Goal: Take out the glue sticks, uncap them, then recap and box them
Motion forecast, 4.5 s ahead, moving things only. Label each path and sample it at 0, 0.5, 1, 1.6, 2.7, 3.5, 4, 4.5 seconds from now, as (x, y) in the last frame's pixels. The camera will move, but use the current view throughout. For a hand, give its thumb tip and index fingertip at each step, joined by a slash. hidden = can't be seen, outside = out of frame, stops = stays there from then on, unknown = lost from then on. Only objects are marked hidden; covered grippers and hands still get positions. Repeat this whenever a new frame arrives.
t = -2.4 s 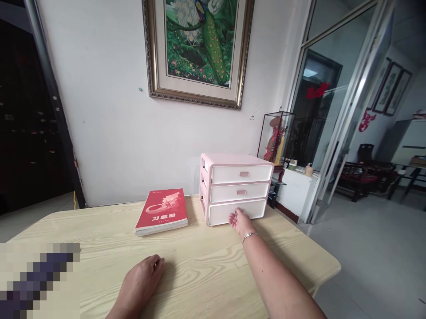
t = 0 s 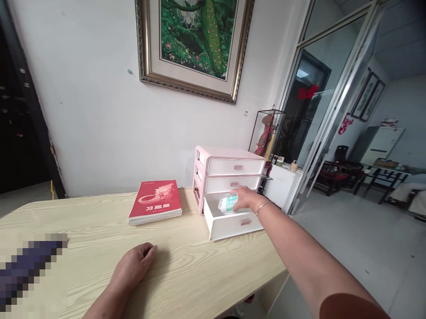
white drawer with pink handle: (236, 220) (236, 220) (236, 220) (236, 210) (230, 203) stops
clear plastic box: (229, 203) (233, 215) (232, 263) (237, 262) (230, 260) (169, 238) (168, 234) (172, 236)
green and white glue stick: hidden hidden hidden (232, 253) (228, 251) (167, 232) hidden hidden
green and white glue stick: hidden hidden hidden (234, 262) (229, 260) (168, 238) hidden hidden
green and white glue stick: hidden hidden hidden (236, 270) (230, 269) (168, 244) hidden hidden
right hand: (235, 212)/(230, 193) (246, 235)/(237, 203) (247, 295)/(231, 248) (236, 214)/(238, 216) (240, 281)/(225, 244) (182, 243)/(178, 226) (173, 231)/(176, 238) (177, 227)/(176, 232)

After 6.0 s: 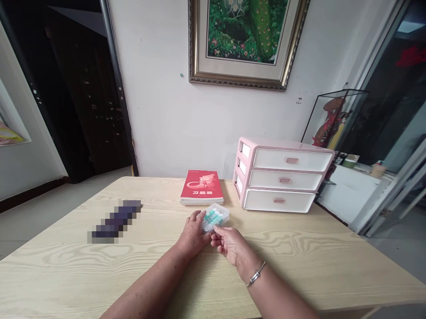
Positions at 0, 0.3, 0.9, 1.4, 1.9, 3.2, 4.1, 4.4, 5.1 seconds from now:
clear plastic box: (214, 218) (216, 217) (216, 217) (216, 217) (220, 219) (216, 230) (222, 237) (220, 238) (222, 246)
green and white glue stick: hidden hidden hidden hidden hidden (212, 222) (219, 229) (219, 229) (210, 234)
green and white glue stick: hidden hidden hidden hidden hidden (214, 230) (219, 237) (219, 237) (211, 244)
green and white glue stick: hidden hidden hidden hidden hidden (216, 237) (221, 248) stops
left hand: (211, 233)/(206, 212) (214, 232)/(208, 212) (215, 231)/(208, 211) (210, 223)/(208, 212) (202, 226)/(207, 217) (201, 215)/(201, 215) (205, 223)/(205, 216) (206, 226)/(205, 223) (208, 249)/(212, 226)

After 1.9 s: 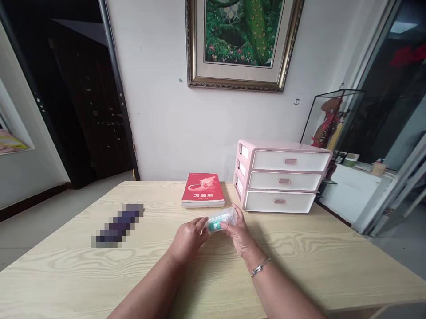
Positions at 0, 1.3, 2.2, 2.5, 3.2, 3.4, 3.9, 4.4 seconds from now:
clear plastic box: (220, 221) (217, 231) (223, 239) (221, 239) (222, 246) stops
green and white glue stick: hidden (213, 224) (220, 230) (220, 230) (212, 236) (186, 221) (207, 215) (204, 214)
green and white glue stick: hidden (215, 231) (220, 238) (220, 238) (213, 246) (189, 227) (206, 222) (202, 221)
green and white glue stick: hidden (217, 238) (223, 250) (223, 250) (223, 250) (223, 250) (219, 252) (220, 248)
left hand: (204, 228)/(208, 219) (202, 217)/(202, 217) (206, 225)/(206, 218) (207, 228)/(207, 225) (209, 251)/(213, 228) (190, 233)/(190, 216) (205, 227)/(207, 213) (201, 226)/(200, 214)
right hand: (222, 222)/(234, 203) (232, 235)/(226, 212) (228, 237)/(223, 227) (229, 229)/(225, 223) (227, 231)/(226, 226) (232, 233)/(228, 231) (224, 252)/(221, 247) (224, 255)/(222, 247)

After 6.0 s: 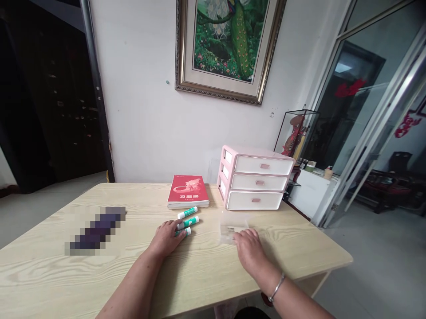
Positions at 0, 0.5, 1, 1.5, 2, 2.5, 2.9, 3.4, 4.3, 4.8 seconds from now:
clear plastic box: (235, 230) (249, 225) stops
green and white glue stick: (189, 222) (189, 222) (191, 223) (199, 217) (204, 213) stops
green and white glue stick: (183, 232) (183, 231) (185, 230) (189, 217) (187, 216) (185, 213) (195, 228) (195, 230) (195, 231) (182, 220)
white glue stick cap: hidden hidden hidden hidden (180, 218) (188, 211) hidden hidden hidden hidden
left hand: (185, 231)/(185, 223) (184, 234)/(187, 223) (183, 235)/(185, 225) (188, 222)/(189, 219) (193, 216)/(189, 210) (191, 217)/(191, 217) (196, 232)/(195, 230) (197, 235)/(197, 233) (202, 235)/(198, 239) (188, 222)/(182, 228)
right hand: (237, 238)/(233, 243) (242, 234)/(233, 226) (199, 224)/(193, 219) (203, 212)/(200, 210) (199, 209)/(195, 217) (198, 212)/(194, 221) (197, 213)/(196, 224) (200, 220)/(194, 223) (199, 222)/(192, 225) (207, 213)/(201, 215)

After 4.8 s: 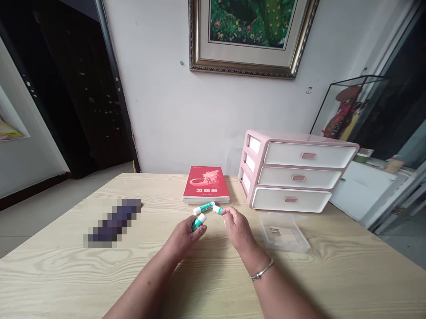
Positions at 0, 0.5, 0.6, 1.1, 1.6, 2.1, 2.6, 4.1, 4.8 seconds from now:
green and white glue stick: (204, 208) (204, 208) (204, 208) (204, 208) (204, 208) (213, 213) (206, 214) (207, 210) hidden
green and white glue stick: (198, 222) (193, 209) (196, 208) (203, 209) (202, 209) (197, 218) stops
white glue stick cap: hidden hidden hidden (210, 221) (210, 221) hidden hidden (204, 203) hidden
left hand: (205, 225)/(198, 231) (188, 213)/(188, 208) (192, 211)/(192, 207) (195, 215)/(200, 205) (197, 213)/(203, 204) (212, 220)/(209, 215) (200, 212)/(200, 211) (213, 212)/(212, 213) (216, 234)/(219, 230)
right hand: (228, 214)/(221, 216) (218, 225)/(217, 229) (218, 225)/(217, 229) (218, 226)/(219, 230) (218, 226)/(219, 230) (219, 225)/(220, 225) (225, 228)/(221, 222) (216, 219)/(213, 220) (222, 214)/(221, 222)

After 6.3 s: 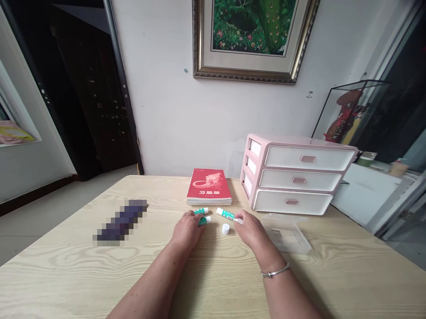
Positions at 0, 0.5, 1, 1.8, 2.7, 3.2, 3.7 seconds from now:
green and white glue stick: (227, 214) (227, 214) (228, 215) (210, 213) (224, 232) stops
white glue stick cap: (239, 221) (236, 234) hidden hidden hidden hidden hidden
left hand: (203, 225)/(204, 218) (204, 222)/(204, 215) (204, 221)/(205, 214) (215, 214)/(216, 215) (224, 234)/(222, 231) (230, 237)/(229, 230) (230, 240)/(226, 241)
right hand: (237, 223)/(235, 219) (237, 216)/(235, 215) (234, 222)/(233, 218) (217, 221)/(210, 223) (228, 217)/(222, 219) (228, 222)/(221, 225) (229, 222)/(222, 225)

